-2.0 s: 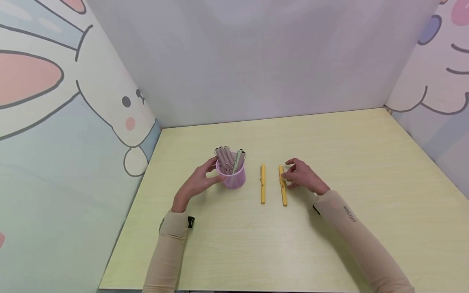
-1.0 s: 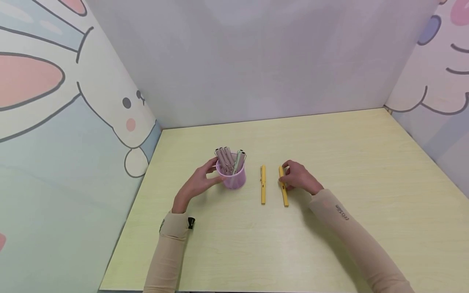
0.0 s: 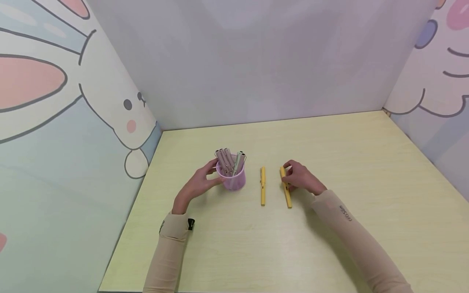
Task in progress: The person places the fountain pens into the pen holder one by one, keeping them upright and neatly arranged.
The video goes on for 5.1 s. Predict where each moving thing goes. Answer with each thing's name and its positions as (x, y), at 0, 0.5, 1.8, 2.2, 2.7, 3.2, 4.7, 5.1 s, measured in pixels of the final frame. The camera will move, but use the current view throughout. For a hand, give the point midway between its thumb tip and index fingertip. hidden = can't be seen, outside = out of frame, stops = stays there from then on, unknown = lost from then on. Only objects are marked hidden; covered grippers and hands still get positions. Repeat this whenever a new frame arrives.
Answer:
yellow fountain pen: (286, 187) (286, 181) (280, 165) (276, 160) (269, 158) (261, 154) (243, 156) (238, 170)
right hand: (284, 175) (285, 169) (282, 151) (280, 147) (274, 146) (264, 142) (247, 145) (250, 146)

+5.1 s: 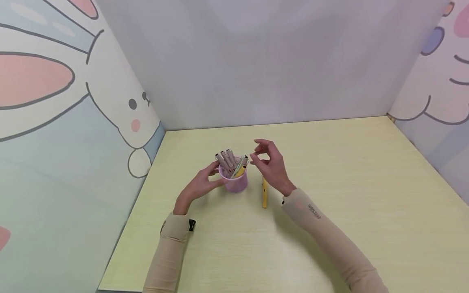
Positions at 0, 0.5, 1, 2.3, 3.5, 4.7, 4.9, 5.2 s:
right hand: (253, 149) (266, 150) (272, 152) (273, 166) (269, 173) (264, 179) stops

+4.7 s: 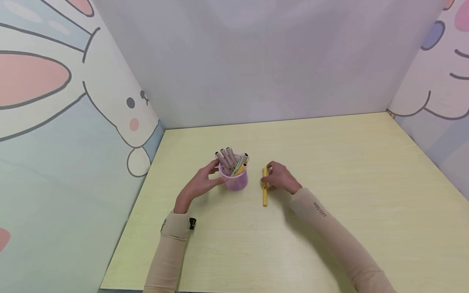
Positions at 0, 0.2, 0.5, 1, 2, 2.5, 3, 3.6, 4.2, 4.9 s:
yellow fountain pen: (265, 186) (265, 186) (267, 187) (268, 186) (271, 176) (272, 166) (270, 160) (263, 155) (253, 155) (247, 152)
right hand: (264, 177) (265, 177) (265, 177) (266, 176) (271, 163) (272, 152) (272, 147) (267, 142) (257, 141) (253, 138)

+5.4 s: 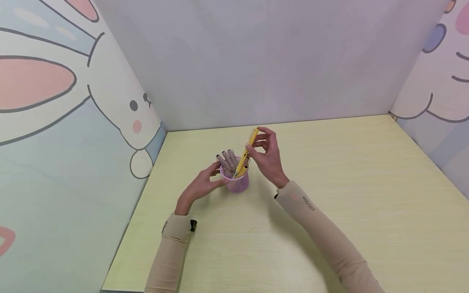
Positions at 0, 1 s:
yellow fountain pen: (246, 152) (236, 165)

